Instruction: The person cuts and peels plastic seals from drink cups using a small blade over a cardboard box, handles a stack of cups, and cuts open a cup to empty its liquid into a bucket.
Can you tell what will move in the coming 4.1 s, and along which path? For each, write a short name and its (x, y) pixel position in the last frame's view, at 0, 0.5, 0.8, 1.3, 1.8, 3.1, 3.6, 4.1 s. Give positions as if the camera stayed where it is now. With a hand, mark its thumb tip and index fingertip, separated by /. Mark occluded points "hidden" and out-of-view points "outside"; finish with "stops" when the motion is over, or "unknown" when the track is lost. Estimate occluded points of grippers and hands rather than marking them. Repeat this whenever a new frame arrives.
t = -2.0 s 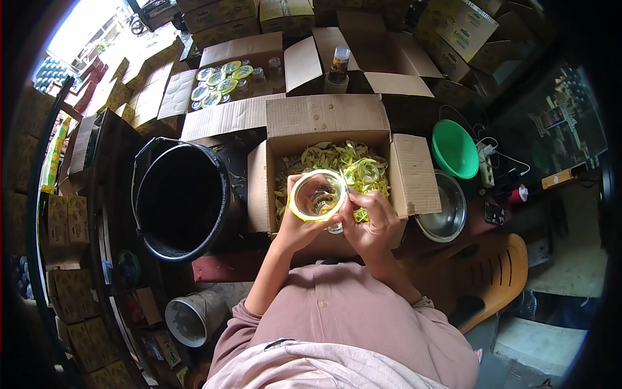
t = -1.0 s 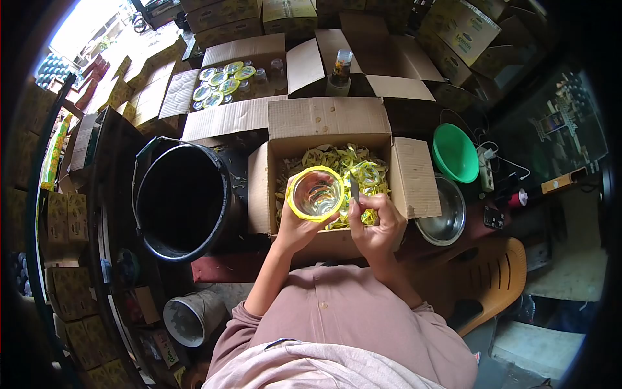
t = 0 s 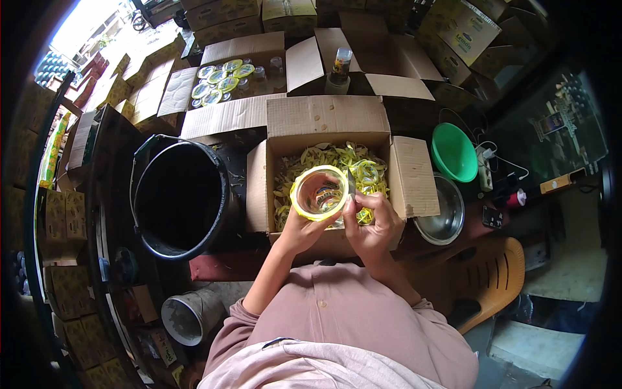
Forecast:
left hand: (342, 213)/(325, 176) (343, 224)/(332, 185) (340, 222)/(327, 178) (341, 223)/(328, 185) (342, 224)/(330, 183) (328, 212)/(322, 180) (344, 213)/(325, 178) (345, 218)/(328, 180)
right hand: (350, 200)/(355, 197) (351, 194)/(358, 191) (353, 206)/(360, 203) (355, 209)/(362, 208) (356, 210)/(364, 208) (358, 201)/(366, 199) (351, 201)/(357, 200) (355, 200)/(362, 198)

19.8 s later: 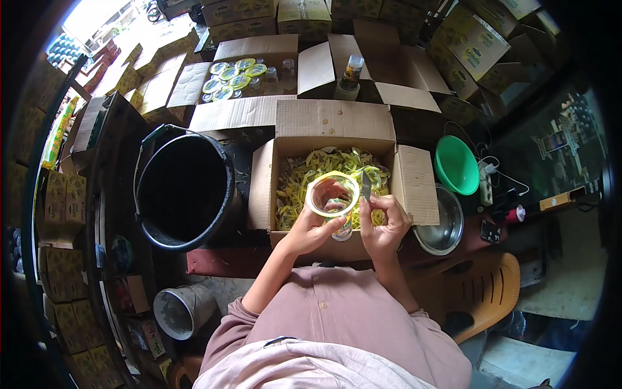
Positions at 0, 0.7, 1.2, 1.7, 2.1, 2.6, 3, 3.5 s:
left hand: (345, 220)/(332, 177) (343, 225)/(335, 181) (339, 223)/(330, 181) (347, 227)/(336, 181) (347, 224)/(337, 183) (348, 233)/(344, 193) (344, 230)/(340, 189) (350, 226)/(342, 188)

